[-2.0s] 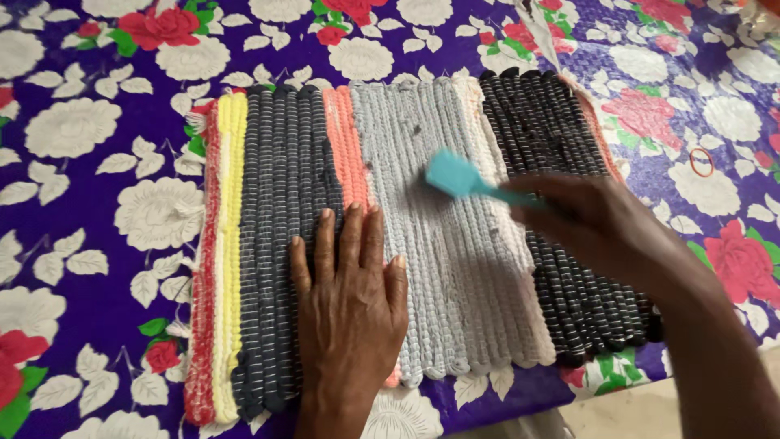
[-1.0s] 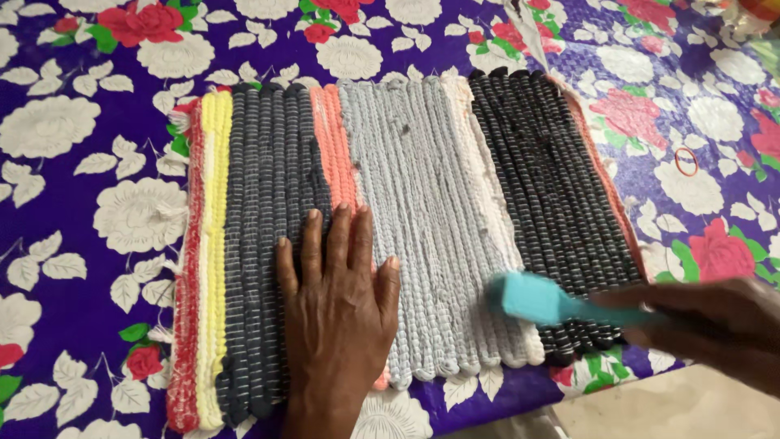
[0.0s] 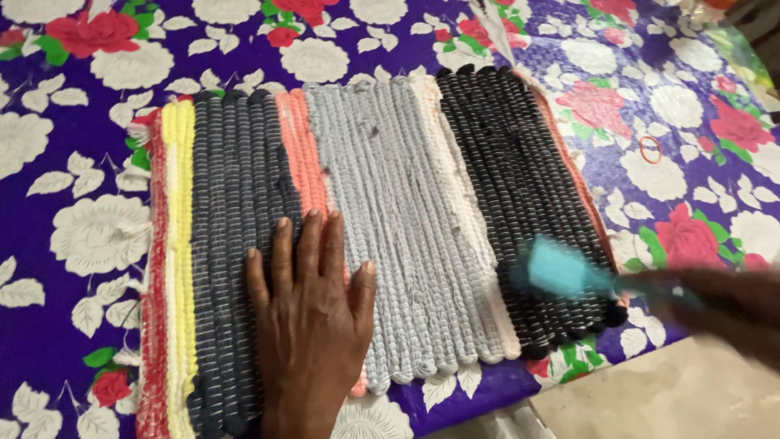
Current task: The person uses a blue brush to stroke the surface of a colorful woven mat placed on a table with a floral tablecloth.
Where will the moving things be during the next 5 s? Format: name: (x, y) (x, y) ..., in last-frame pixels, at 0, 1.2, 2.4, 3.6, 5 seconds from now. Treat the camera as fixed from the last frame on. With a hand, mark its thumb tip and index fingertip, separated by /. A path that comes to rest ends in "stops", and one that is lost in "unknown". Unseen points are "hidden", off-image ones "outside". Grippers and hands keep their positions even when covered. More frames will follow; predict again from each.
blue plastic brush: (591, 278) (558, 123) (546, 317) (438, 152) (453, 365)
left hand: (369, 268)/(330, 216) (372, 269)/(332, 219) (370, 275)/(329, 221) (382, 270)/(340, 220) (337, 277)/(292, 214)
right hand: (639, 281)/(614, 256) (571, 152)/(572, 130) (604, 355)/(580, 315) (473, 186)/(466, 162) (520, 364)/(477, 349)

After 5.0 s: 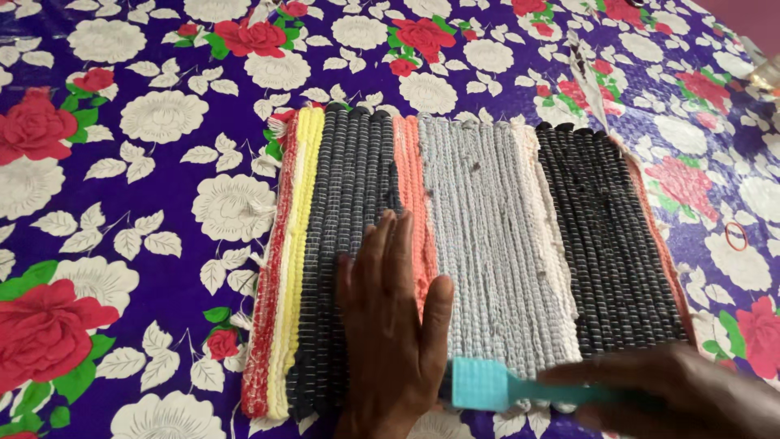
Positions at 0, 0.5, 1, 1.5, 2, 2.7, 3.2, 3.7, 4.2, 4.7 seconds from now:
blue plastic brush: (517, 389) (408, 143) (481, 287) (402, 200) (487, 145) (539, 232) (547, 214) (578, 153) (608, 346) (585, 142)
left hand: (442, 280)/(402, 216) (439, 284)/(400, 217) (418, 333)/(409, 234) (401, 378)/(413, 262) (449, 289)/(429, 236) (463, 290)/(435, 240) (464, 280)/(439, 249) (462, 286)/(439, 255) (465, 283)/(440, 249) (489, 292)/(461, 248)
right hand: (589, 402)/(542, 378) (436, 164)/(424, 151) (538, 308)/(513, 287) (443, 227)/(426, 211) (524, 176)/(512, 156) (604, 265)/(576, 240) (592, 244)/(579, 222) (614, 182)/(601, 163) (668, 385)/(645, 349) (601, 167)/(598, 148)

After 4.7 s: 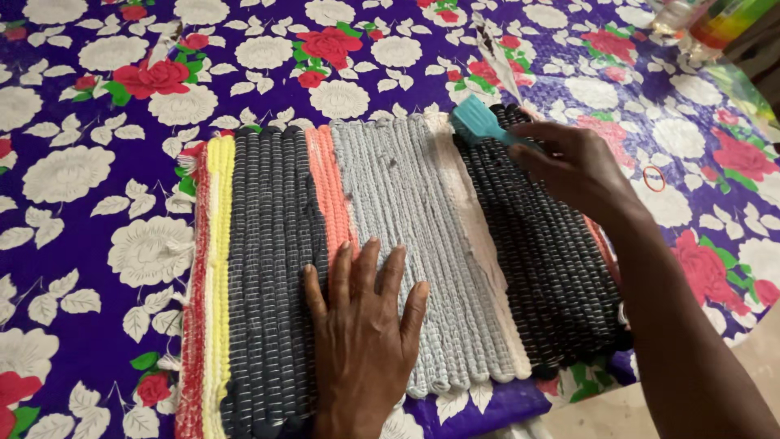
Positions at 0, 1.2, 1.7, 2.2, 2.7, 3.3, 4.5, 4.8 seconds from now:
blue plastic brush: (497, 132) (530, 198) (563, 173) (595, 255) (573, 150) (640, 298) (542, 159) (462, 119)
left hand: (423, 290)/(396, 251) (463, 277)/(430, 229) (466, 274)/(435, 226) (467, 265)/(435, 216) (466, 269)/(434, 223) (469, 276)/(437, 228) (456, 278)/(424, 233) (433, 272)/(405, 223)
right hand: (514, 153)/(512, 135) (563, 229)/(553, 208) (599, 204)/(594, 180) (639, 275)/(630, 255) (603, 180)/(600, 162) (690, 318)/(669, 297) (579, 184)/(570, 165) (479, 134)/(476, 124)

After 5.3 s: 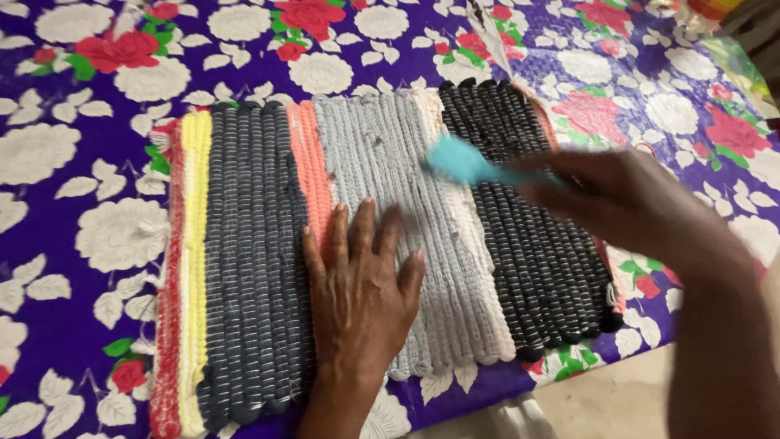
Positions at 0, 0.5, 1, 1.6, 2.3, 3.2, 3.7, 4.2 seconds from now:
blue plastic brush: (487, 172) (406, 134) (457, 193) (386, 179) (331, 102) (330, 119) (400, 315) (278, 174)
left hand: (422, 252)/(391, 202) (407, 242)/(377, 201) (387, 248)/(355, 214) (366, 246)/(336, 216) (341, 249)/(313, 206) (310, 284)/(305, 207) (308, 349)/(335, 255) (307, 371)/(339, 280)
right hand: (541, 200)/(527, 175) (439, 157)/(429, 143) (518, 213)/(492, 185) (432, 203)/(419, 183) (348, 115)/(341, 106) (352, 134)/(345, 122) (453, 300)/(422, 284) (309, 189)/(297, 176)

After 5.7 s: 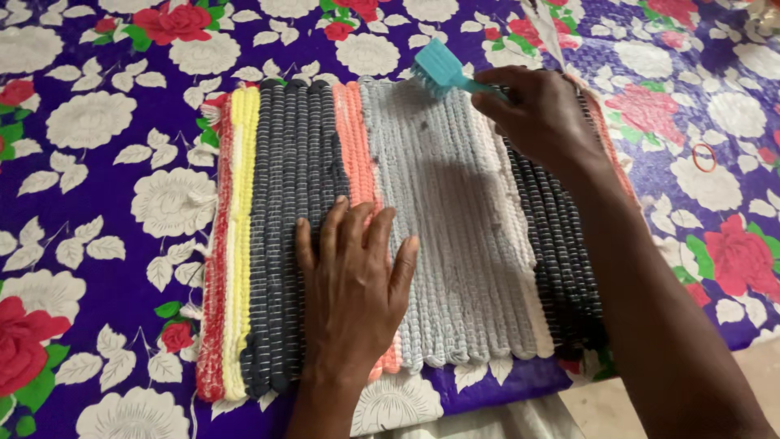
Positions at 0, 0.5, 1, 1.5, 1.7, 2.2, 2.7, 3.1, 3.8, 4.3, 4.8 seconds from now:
blue plastic brush: (461, 79) (536, 314) (490, 118) (531, 189) (504, 82) (575, 306) (530, 92) (579, 249) (537, 112) (609, 254) (546, 120)
right hand: (479, 102)/(478, 90) (584, 289)/(553, 266) (520, 138)/(512, 124) (599, 219)/(568, 195) (523, 102)/(520, 85) (636, 339)/(624, 309) (545, 108)/(546, 96) (633, 283)/(613, 250) (563, 136)/(559, 119) (671, 272)/(658, 252) (581, 142)/(571, 128)

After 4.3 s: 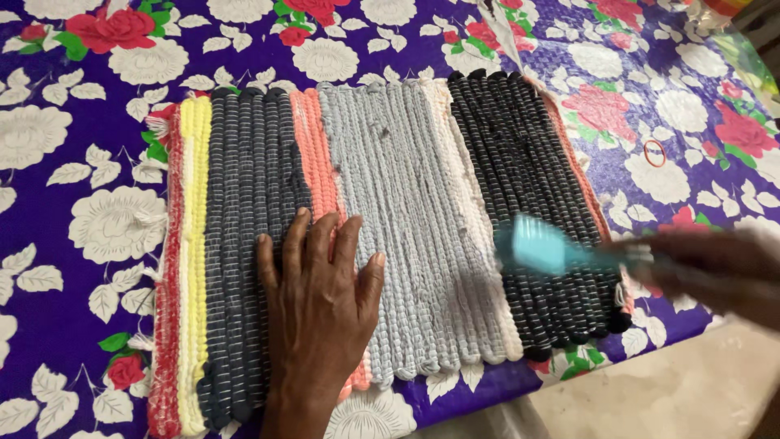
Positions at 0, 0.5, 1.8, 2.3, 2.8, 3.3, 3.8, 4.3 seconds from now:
blue plastic brush: (573, 254) (506, 126) (593, 321) (537, 120) (623, 297) (491, 195) (525, 285) (488, 200)
left hand: (381, 258)/(351, 217) (380, 259)/(354, 222) (382, 263)/(354, 220) (383, 262)/(357, 221) (381, 261)/(353, 219) (426, 321)/(387, 236) (457, 402)/(425, 281) (435, 358)/(406, 268)
right hand: (630, 268)/(617, 249) (540, 147)/(530, 134) (639, 287)/(621, 266) (561, 141)/(563, 130) (685, 300)/(660, 276) (524, 222)/(517, 202) (583, 292)/(570, 275) (531, 227)/(516, 200)

